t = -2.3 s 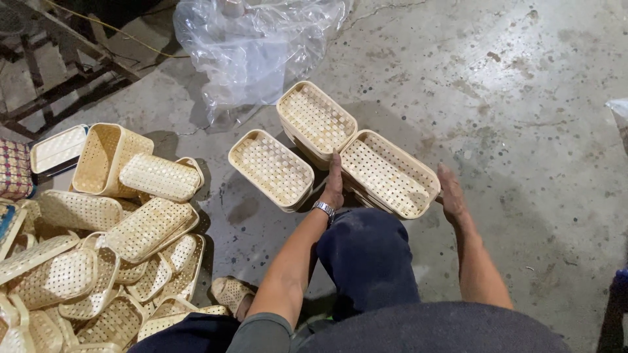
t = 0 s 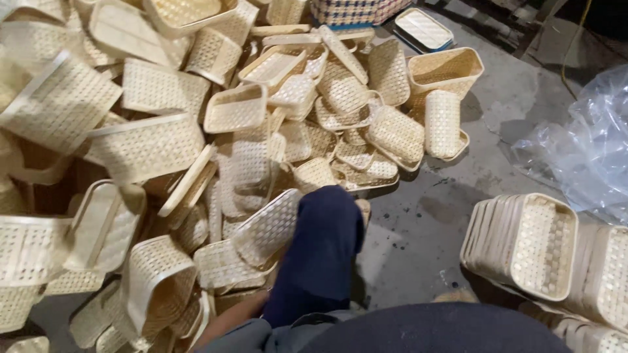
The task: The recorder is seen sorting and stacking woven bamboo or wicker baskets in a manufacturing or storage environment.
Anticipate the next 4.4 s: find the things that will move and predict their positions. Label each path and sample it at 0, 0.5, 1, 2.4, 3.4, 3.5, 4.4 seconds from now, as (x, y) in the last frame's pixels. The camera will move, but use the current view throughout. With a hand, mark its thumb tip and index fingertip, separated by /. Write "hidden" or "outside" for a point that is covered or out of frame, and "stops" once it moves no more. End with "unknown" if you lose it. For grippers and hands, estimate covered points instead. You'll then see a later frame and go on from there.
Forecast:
nested bunch of shallow bamboo baskets: (267, 227) (285, 222) (284, 173) (302, 117) (321, 119) (321, 121) (295, 132)
small shallow bamboo basket: (235, 108) (235, 108) (235, 108) (235, 108) (235, 108) (207, 144) hidden
left hand: (317, 236)/(310, 216) (285, 257)/(270, 210) (273, 194)/(266, 197) (279, 151)/(298, 148) (259, 151)/(246, 144) (245, 150)/(219, 162) (262, 155)/(263, 141)

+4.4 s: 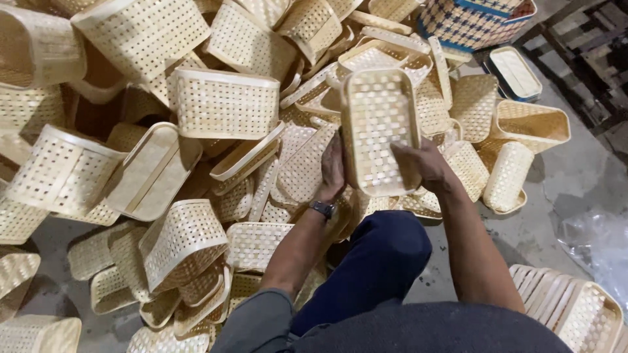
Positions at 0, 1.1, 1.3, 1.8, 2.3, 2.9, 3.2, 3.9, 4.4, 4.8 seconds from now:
nested bunch of shallow bamboo baskets: (381, 132) (442, 141) (442, 148) (407, 146) (437, 133) (429, 143) (432, 138) (436, 139) (430, 141) (423, 135)
left hand: (339, 142)/(343, 128) (445, 140)/(442, 121) (386, 111)/(388, 113) (392, 171)/(393, 155) (379, 150)/(396, 146) (389, 137)/(413, 144) (387, 134)/(416, 140) (395, 144)/(408, 138) (386, 134)/(419, 139) (380, 129)/(419, 135)
right hand: (398, 144)/(402, 141) (440, 164)/(445, 145) (452, 170)/(449, 154) (452, 160)/(469, 157) (485, 148)/(487, 158) (465, 156)/(470, 162) (471, 151)/(474, 158) (470, 154)/(471, 161) (468, 148)/(467, 159) (446, 162)/(456, 148)

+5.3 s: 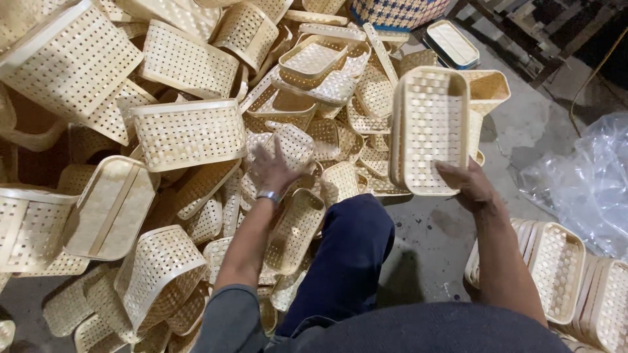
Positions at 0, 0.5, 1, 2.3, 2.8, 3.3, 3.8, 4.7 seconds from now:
nested bunch of shallow bamboo baskets: (432, 131) (399, 122) (369, 131) outside outside outside outside outside
shallow woven bamboo basket: (282, 157) (300, 134) hidden hidden hidden hidden hidden hidden
shallow woven bamboo tray: hidden hidden hidden hidden hidden hidden outside (474, 342)
left hand: (314, 167)/(277, 133) (284, 133)/(310, 132) (323, 123)/(348, 111) (588, 147)/(609, 120) (509, 174)/(492, 186) (474, 154)/(461, 167) (460, 120)/(455, 138) (471, 123)/(466, 138)
right hand: (436, 167)/(435, 149) (417, 163)/(410, 147) (398, 161)/(399, 148) outside outside outside outside outside

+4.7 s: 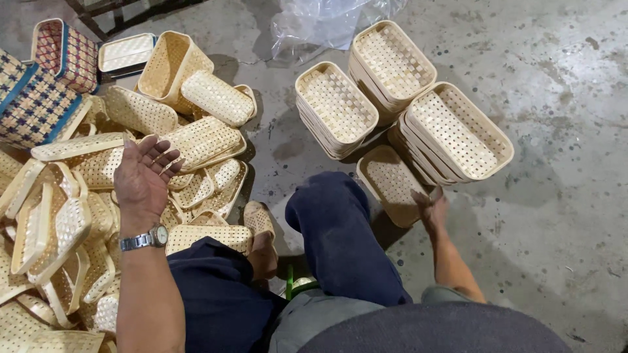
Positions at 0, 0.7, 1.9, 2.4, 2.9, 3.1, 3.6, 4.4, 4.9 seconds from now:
shallow woven bamboo tray: (391, 184) (399, 173) hidden (321, 199) (321, 199) (321, 199) (321, 199) (321, 199) hidden
nested bunch of perforated bamboo baskets: (203, 143) (203, 143) (167, 176) (191, 185) (215, 204) (217, 173) (189, 195) (180, 195) (238, 176)
left hand: (124, 142)/(155, 140) (96, 145)/(126, 140) (195, 179)/(195, 184) (240, 202)/(212, 188) (228, 197)/(242, 190) (224, 195)/(223, 189) (193, 206)/(199, 193) (196, 203)/(198, 191) (110, 240)/(59, 225)
right hand: (408, 194)/(426, 183) (417, 192)/(412, 193) (200, 190)/(204, 160) (221, 197)/(232, 162) (257, 204)/(249, 185) (277, 130)/(279, 122) (215, 142)/(227, 119) (230, 175)/(237, 169) (273, 168)/(273, 166)

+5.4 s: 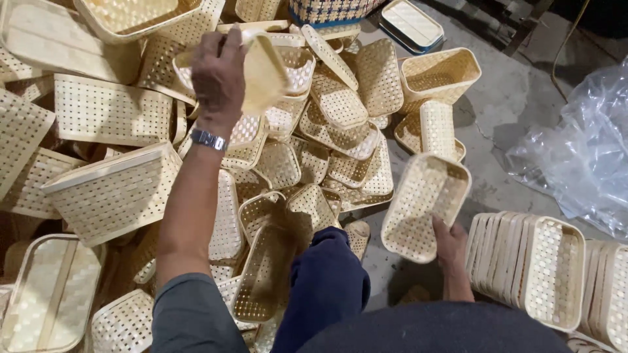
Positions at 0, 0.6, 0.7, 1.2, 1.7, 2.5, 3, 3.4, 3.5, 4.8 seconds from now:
nested bunch of perforated bamboo baskets: (426, 207) (399, 181) (407, 177) (402, 169) (397, 167) (419, 176) (415, 153) (446, 162) (453, 165) (451, 186)
shallow perforated bamboo basket: (253, 71) (379, 171) (383, 164) hidden hidden hidden hidden hidden hidden hidden
shallow perforated bamboo basket: (235, 125) (235, 125) (235, 125) (235, 125) (235, 125) (235, 125) (333, 130) (462, 165) (456, 160) hidden
left hand: (249, 51)/(241, 34) (382, 105)/(383, 113) (371, 115)/(384, 134) (364, 138)/(388, 153) (357, 139)/(382, 148) (298, 121)/(279, 95) (329, 175)/(334, 169) (378, 207)/(406, 203) (384, 202)/(412, 184) (408, 158)/(436, 163)
right hand: (437, 218)/(433, 215) (423, 184)/(415, 186) (429, 182)/(422, 187) (425, 178)/(418, 176) (428, 166)/(432, 161) (426, 192)/(422, 182) (422, 172)/(417, 165) (455, 184)/(443, 171) (461, 187)/(449, 174) (477, 194)/(477, 181)

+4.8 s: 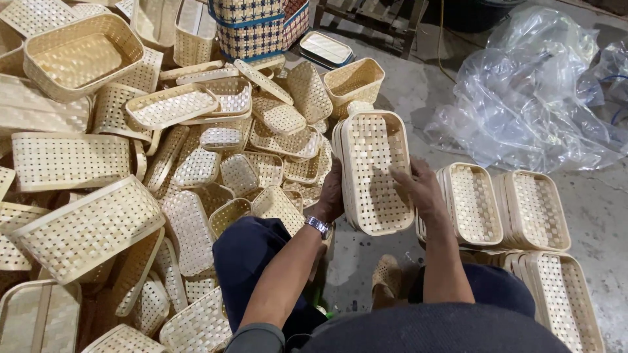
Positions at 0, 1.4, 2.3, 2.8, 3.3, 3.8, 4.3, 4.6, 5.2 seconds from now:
nested bunch of perforated bamboo baskets: (375, 173) (406, 149) (393, 151) (387, 151) (398, 156) (304, 146) (329, 132) (339, 134) (485, 135)
deep rectangular bamboo basket: (88, 228) (56, 236) outside outside outside hidden hidden hidden hidden
shallow perforated bamboo basket: hidden hidden (111, 266) (111, 266) (115, 251) (228, 151) (281, 136) hidden hidden
left hand: (334, 159)/(361, 158) (121, 224)/(70, 195) outside (80, 315)/(34, 326) (126, 262)/(113, 260) (211, 161)/(218, 152) (281, 148)/(289, 134) (296, 147)/(308, 133) (436, 152)/(436, 121)
right hand: (391, 172)/(394, 164) (418, 176)/(425, 156) unknown

